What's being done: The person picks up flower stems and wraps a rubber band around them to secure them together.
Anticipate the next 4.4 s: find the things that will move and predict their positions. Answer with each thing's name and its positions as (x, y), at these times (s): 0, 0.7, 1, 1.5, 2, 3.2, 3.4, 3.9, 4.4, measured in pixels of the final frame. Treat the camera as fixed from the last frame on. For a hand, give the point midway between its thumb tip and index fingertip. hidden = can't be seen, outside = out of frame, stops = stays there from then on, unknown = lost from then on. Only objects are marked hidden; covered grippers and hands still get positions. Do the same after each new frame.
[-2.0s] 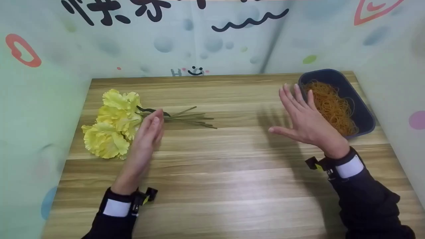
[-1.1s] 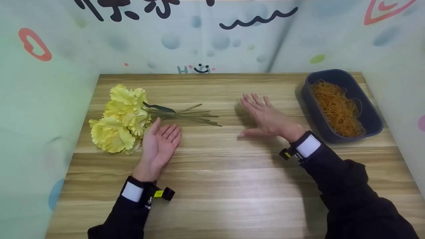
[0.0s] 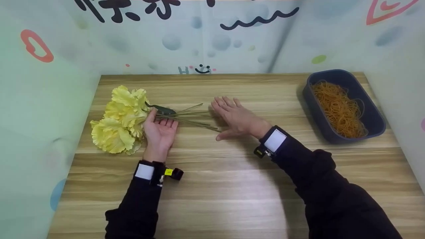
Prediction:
bunch of yellow flowers: (140, 117) (146, 115) (145, 116) (144, 113) (144, 107) (151, 92) (149, 92) stops
left hand: (158, 104) (166, 102) (168, 102) (168, 107) (167, 103) (171, 90) stops
right hand: (213, 116) (204, 115) (204, 115) (208, 117) (211, 123) (219, 125) (218, 126) (222, 126) (249, 110)

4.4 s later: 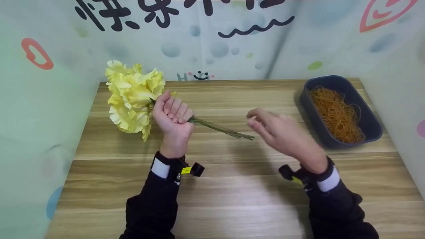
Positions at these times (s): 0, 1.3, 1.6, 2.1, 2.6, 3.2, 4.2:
right hand: (247, 116) (327, 101) (326, 104) (328, 117) (327, 125) (338, 112) (336, 107)

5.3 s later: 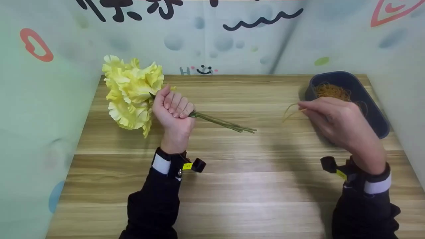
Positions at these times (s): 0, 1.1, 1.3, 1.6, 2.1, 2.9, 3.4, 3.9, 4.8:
bunch of yellow flowers: (144, 94) (149, 94) (149, 93) (151, 93) (151, 93) (151, 94) (158, 92) (160, 97) (138, 100)
orange rubber band: (292, 112) (246, 126) (240, 125) (234, 127) (239, 125) (240, 120) (227, 125) (229, 125) (219, 133)
left hand: (166, 92) (171, 93) (171, 93) (173, 93) (173, 94) (173, 93) (179, 94) (178, 95) (158, 95)
right hand: (300, 105) (251, 116) (243, 118) (231, 117) (236, 111) (238, 108) (218, 104) (220, 104) (211, 147)

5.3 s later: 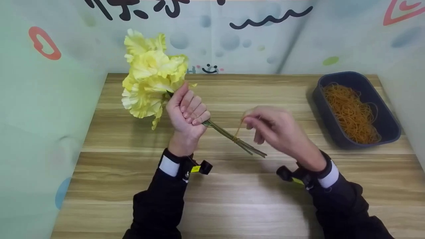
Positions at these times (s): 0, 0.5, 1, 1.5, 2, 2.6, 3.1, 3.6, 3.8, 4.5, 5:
bunch of yellow flowers: (161, 90) (177, 90) (169, 96) (161, 96) (146, 100) (140, 100) (140, 99) (145, 97) (152, 92) (165, 96) (154, 97)
orange rubber band: (238, 132) (244, 133) (242, 135) (236, 137) (223, 126) (220, 127) (225, 123) (232, 124) (241, 131) (242, 142) (236, 140)
left hand: (183, 92) (195, 96) (188, 96) (180, 96) (165, 94) (161, 94) (162, 94) (167, 94) (175, 94) (186, 98) (175, 96)
right hand: (242, 119) (242, 104) (227, 118) (215, 137) (211, 145) (219, 144) (234, 132) (246, 120) (254, 109) (228, 119) (215, 140)

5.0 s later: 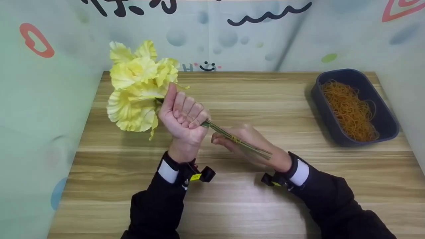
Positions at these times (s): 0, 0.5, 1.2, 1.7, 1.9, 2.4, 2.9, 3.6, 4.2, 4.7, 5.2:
bunch of yellow flowers: (151, 96) (141, 97) (137, 96) (134, 96) (135, 96) (135, 97) (128, 97) (127, 98) (126, 98) (128, 96) (137, 95)
orange rubber band: (234, 139) (225, 134) (220, 135) (222, 132) (225, 129) (228, 121) (224, 118) (224, 117) (226, 116) (226, 116) (230, 123)
left hand: (172, 95) (163, 94) (158, 93) (156, 93) (156, 92) (156, 93) (150, 92) (149, 93) (148, 94) (149, 93) (157, 92)
right hand: (213, 139) (210, 148) (217, 155) (229, 150) (238, 141) (257, 122) (261, 117) (264, 114) (267, 112) (266, 108) (257, 113)

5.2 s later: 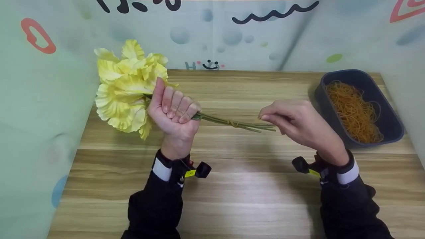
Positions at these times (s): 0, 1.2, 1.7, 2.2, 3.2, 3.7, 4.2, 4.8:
bunch of yellow flowers: (140, 94) (150, 92) (163, 93) (164, 92) (165, 90) (168, 84) (178, 79) (203, 63)
orange rubber band: (234, 123) (237, 131) (248, 134) hidden hidden hidden hidden hidden
left hand: (160, 91) (172, 91) (184, 95) (184, 94) (188, 91) (192, 84) (207, 79) (224, 76)
right hand: (262, 114) (256, 101) (238, 114) (230, 129) (236, 132) (236, 127) (242, 123) (244, 116)

